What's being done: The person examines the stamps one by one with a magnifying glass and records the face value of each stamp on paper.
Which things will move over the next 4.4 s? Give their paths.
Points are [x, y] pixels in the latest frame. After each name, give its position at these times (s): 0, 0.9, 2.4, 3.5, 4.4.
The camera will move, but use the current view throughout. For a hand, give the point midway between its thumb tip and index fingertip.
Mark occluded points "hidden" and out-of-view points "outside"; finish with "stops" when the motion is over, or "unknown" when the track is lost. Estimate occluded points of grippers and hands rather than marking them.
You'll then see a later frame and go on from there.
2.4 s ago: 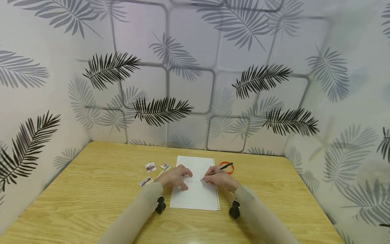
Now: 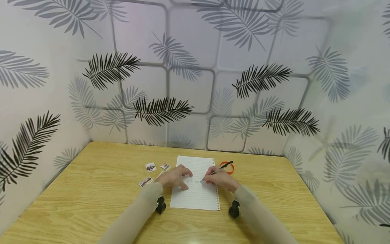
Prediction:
black pen: [217, 171] [217, 171] [216, 174] [213, 185] [222, 182]
right hand: [205, 175] [205, 174] [205, 168] [209, 168] [217, 168]

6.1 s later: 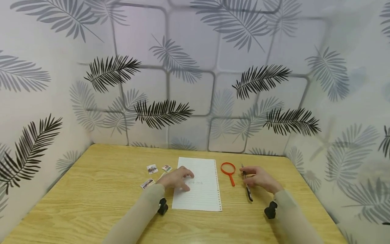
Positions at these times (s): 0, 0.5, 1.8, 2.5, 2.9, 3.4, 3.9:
left hand: [193, 178] [193, 179] [193, 179] [193, 174] [192, 169] [191, 167] [188, 166]
right hand: [239, 171] [240, 171] [240, 173] [232, 171] [227, 173] stops

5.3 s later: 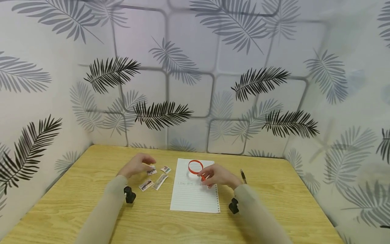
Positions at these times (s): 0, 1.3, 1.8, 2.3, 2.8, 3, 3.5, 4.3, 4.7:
orange magnifying glass: [198, 171] [171, 177] [164, 177] [161, 177] stops
right hand: [201, 176] [177, 180] [171, 180] stops

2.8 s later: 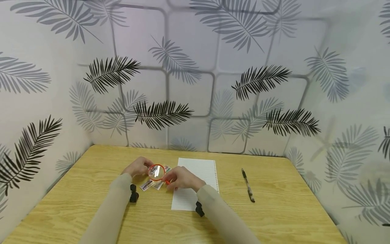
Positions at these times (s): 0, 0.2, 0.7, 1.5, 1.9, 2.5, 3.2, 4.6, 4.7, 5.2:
orange magnifying glass: [161, 176] [161, 176] [163, 177] [163, 177] [162, 179] [163, 180] [164, 182] [202, 171] [205, 171] [217, 170]
left hand: [156, 167] [156, 167] [156, 167] [156, 167] [157, 168] [157, 168] [158, 167] [165, 161] [167, 161] [180, 166]
right hand: [168, 180] [169, 180] [169, 180] [170, 181] [170, 182] [172, 184] [172, 186] [202, 177] [204, 176] [213, 175]

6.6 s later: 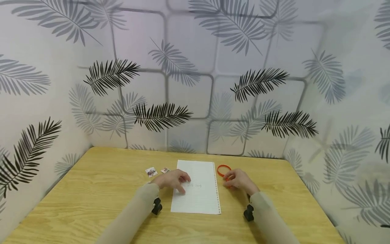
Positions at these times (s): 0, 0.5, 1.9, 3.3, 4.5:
black pen: [248, 197] [248, 197] [248, 197] [245, 188] [231, 182]
right hand: [222, 177] [222, 177] [239, 174] [237, 178] [225, 171]

